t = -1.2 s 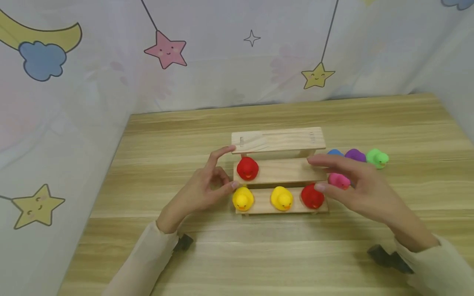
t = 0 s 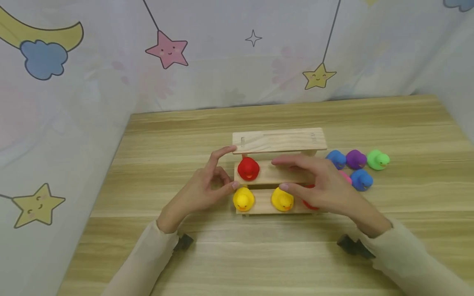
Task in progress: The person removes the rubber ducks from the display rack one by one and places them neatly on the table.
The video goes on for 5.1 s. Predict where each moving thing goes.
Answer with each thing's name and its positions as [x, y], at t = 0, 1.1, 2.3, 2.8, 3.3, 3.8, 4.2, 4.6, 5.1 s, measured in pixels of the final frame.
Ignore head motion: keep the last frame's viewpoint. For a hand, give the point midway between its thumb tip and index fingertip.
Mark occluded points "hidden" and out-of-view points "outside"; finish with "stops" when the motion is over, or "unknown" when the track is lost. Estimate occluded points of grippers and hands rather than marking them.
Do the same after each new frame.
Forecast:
red rubber duck: [248, 169] [248, 169] [248, 171] [255, 175] [278, 168] [302, 164] [328, 161] [348, 163] [365, 164]
right hand: [272, 174] [251, 171] [242, 170] [249, 174] [273, 170] [300, 168] [326, 165] [346, 168] [362, 166]

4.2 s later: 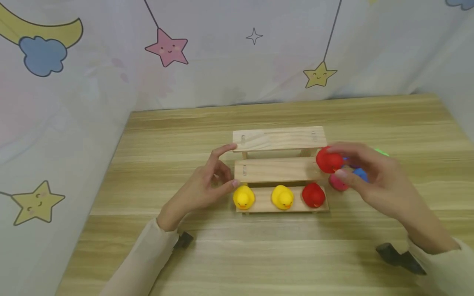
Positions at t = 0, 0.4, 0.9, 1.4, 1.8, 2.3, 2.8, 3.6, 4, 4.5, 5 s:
red rubber duck: [329, 160] [348, 162] [365, 163] [383, 166] [391, 172] [387, 179] [384, 178] stops
right hand: [327, 164] [347, 167] [363, 165] [380, 167] [385, 172] [382, 180] [380, 179] [381, 176] [379, 170] [352, 179] [332, 188]

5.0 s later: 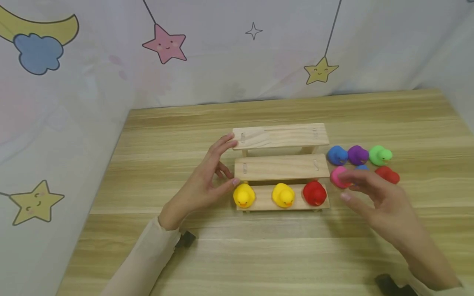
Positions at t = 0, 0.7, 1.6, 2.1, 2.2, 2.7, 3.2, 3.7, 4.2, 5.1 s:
red rubber duck: [315, 193] [315, 193] [313, 194] [311, 195] [313, 196] [326, 196] [345, 196] [349, 201] [348, 199] [349, 196]
right hand: [334, 186] [314, 193] [307, 195] [306, 198] [307, 198] [321, 199] [339, 198] [345, 200] [343, 199] [330, 196]

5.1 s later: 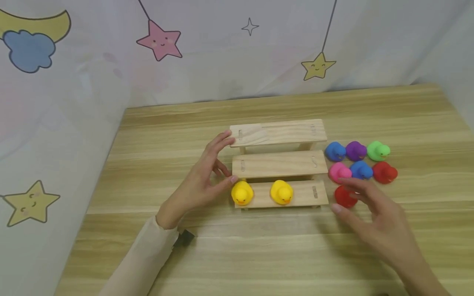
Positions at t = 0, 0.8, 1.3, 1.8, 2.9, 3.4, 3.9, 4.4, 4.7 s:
yellow rubber duck: [281, 192] [281, 192] [281, 192] [281, 192] [284, 193] [291, 196] [304, 192] [332, 185] [356, 181]
right hand: [328, 193] [300, 196] [290, 194] [284, 192] [279, 192] [285, 195] [299, 190] [330, 186] [353, 185]

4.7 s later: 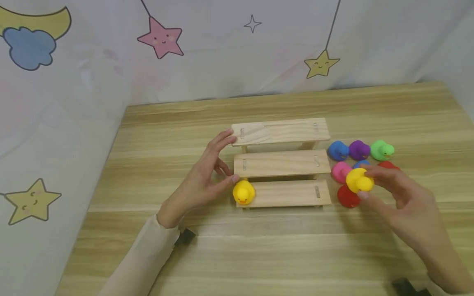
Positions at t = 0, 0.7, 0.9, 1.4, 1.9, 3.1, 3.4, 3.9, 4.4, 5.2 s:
yellow rubber duck: [359, 181] [376, 192] [375, 193] [374, 194] stops
right hand: [355, 185] [372, 190] [371, 192] [369, 194] [368, 192] [317, 181] [297, 188] [273, 194] [263, 194] [244, 193]

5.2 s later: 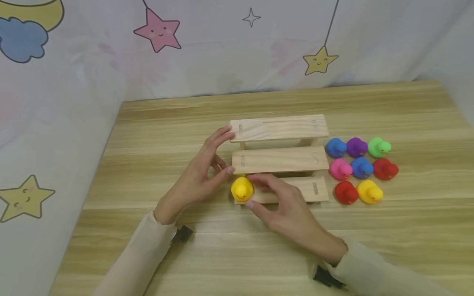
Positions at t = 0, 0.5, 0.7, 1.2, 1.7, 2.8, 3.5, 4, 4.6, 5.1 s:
yellow rubber duck: [242, 189] [241, 189] [241, 189] [242, 189] [241, 193] [242, 195] [270, 190] [310, 177] [337, 177] [370, 177]
right hand: [243, 190] [238, 190] [236, 189] [236, 189] [238, 191] [235, 191] [263, 184] [307, 175] [333, 176] [368, 175]

